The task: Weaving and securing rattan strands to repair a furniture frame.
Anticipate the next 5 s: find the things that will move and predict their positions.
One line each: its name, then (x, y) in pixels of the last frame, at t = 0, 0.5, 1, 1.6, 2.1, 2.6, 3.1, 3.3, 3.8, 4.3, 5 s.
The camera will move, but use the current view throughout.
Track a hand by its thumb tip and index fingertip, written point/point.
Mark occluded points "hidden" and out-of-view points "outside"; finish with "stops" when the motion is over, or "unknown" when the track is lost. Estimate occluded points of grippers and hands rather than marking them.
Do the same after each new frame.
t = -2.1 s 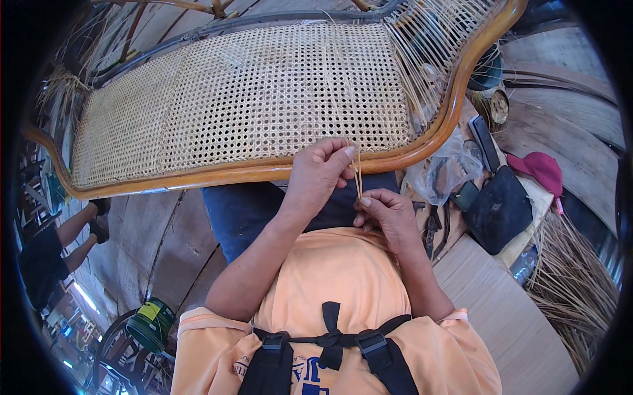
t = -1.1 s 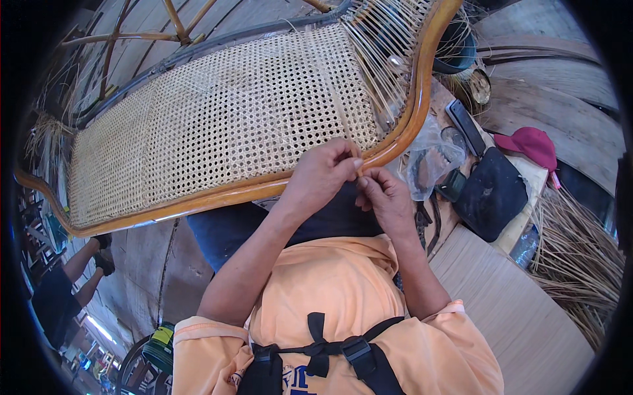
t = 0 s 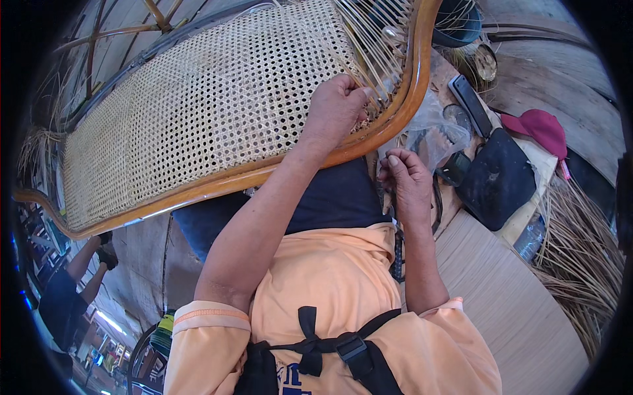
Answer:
wooden furniture frame with woven cane panel: (218, 109) (218, 109) (218, 109) (218, 109) (218, 109) (213, 98) (162, 119) (168, 108) (172, 90) (188, 84) (194, 68)
thin rattan strands: (351, 79) (358, 76) (316, 88) (307, 102) (305, 108) (263, 148) (187, 138) hidden hidden hidden (226, 95)
left hand: (371, 90)/(367, 96) (372, 92)/(368, 95) (328, 91)/(329, 94) (310, 105)/(308, 105) (318, 115)/(315, 113) (268, 151)/(265, 149) (185, 136)/(184, 136) (199, 128)/(200, 130) (196, 150)/(193, 152) (210, 144)/(206, 143) (253, 103)/(253, 107)
right hand: (392, 157)/(387, 153) (412, 151)/(406, 147) (431, 59)/(431, 54) (410, 36)/(412, 35) (424, 18)/(426, 18) (418, 87)/(407, 72) (351, 31)/(342, 30) (333, 39)/(343, 39) (346, 67)/(346, 74) (343, 62)/(345, 66) (391, 28)/(389, 27)

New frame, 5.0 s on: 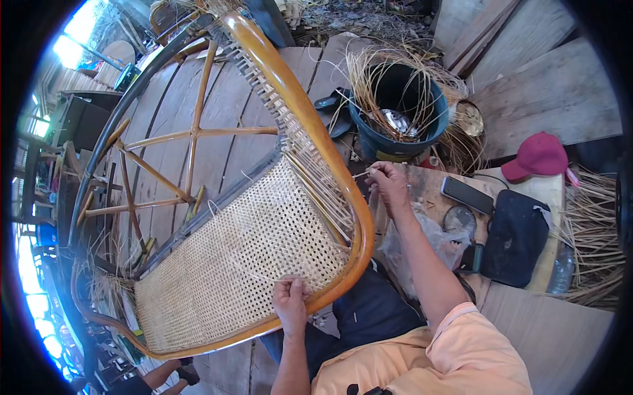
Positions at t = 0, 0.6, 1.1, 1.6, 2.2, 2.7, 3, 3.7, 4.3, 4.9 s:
thin rattan strands: (275, 276) (273, 275) (322, 280) (369, 240) (301, 307) (283, 271) (283, 264) (300, 259) (301, 277) (317, 271)
small glue applicator stick: (362, 174) (403, 180) (420, 197) (434, 183) (389, 164) (390, 165) (396, 162) (392, 165) (413, 188) (372, 237)
left hand: (296, 278)/(297, 280) (300, 277)/(300, 275) (344, 289)/(343, 285) (398, 279)/(398, 277) (340, 320)/(334, 313) (292, 273)/(296, 269) (300, 265)/(304, 263) (315, 258)/(319, 255) (346, 268)/(341, 266) (347, 268)/(343, 261)
right hand: (374, 170)/(372, 169) (408, 188)/(409, 186) (437, 193)/(434, 189) (450, 182)/(445, 178) (394, 160)/(392, 156) (395, 164)/(395, 161) (406, 161)/(404, 159) (402, 160)/(401, 157) (432, 183)/(428, 181) (389, 232)/(387, 224)

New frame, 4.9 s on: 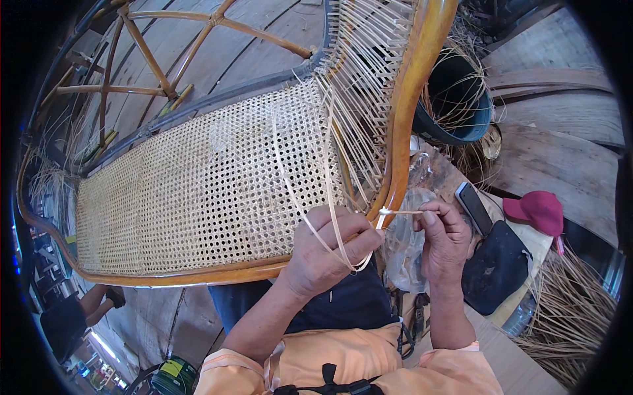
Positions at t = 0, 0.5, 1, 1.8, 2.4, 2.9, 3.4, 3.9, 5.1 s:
thin rattan strands: (331, 232) (334, 232) (314, 237) (322, 186) (333, 199) (335, 202) (339, 199) (339, 195) (356, 184)
small glue applicator stick: (404, 212) (398, 212) (402, 211) (459, 196) (465, 167) hidden hidden hidden hidden
clear plastic bag: (408, 247) (408, 247) (408, 247) (408, 247) (408, 247) (408, 247) (418, 241) (418, 228) (400, 264)
left hand: (368, 239)/(377, 232) (366, 240)/(374, 234) (363, 248)/(371, 240) (351, 209)/(350, 208) (354, 213)/(352, 211) (351, 218)/(351, 215) (351, 213)/(346, 209) (349, 208)/(346, 205) (362, 194)/(356, 192)
right hand: (426, 215)/(425, 205) (417, 221)/(419, 209) (418, 221)/(419, 211) (473, 212)/(470, 200) (481, 181)/(480, 172) (422, 147)/(427, 140) (463, 243)/(462, 241) (409, 250)/(412, 244) (381, 214)/(382, 206)

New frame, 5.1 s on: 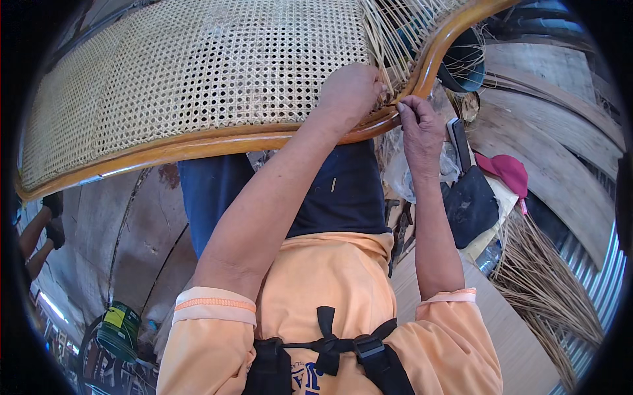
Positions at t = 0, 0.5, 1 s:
small rattan peg: (393, 105) (388, 86) hidden
right hand: (401, 107)/(402, 101) (398, 104)/(390, 91) (411, 114)/(413, 94)

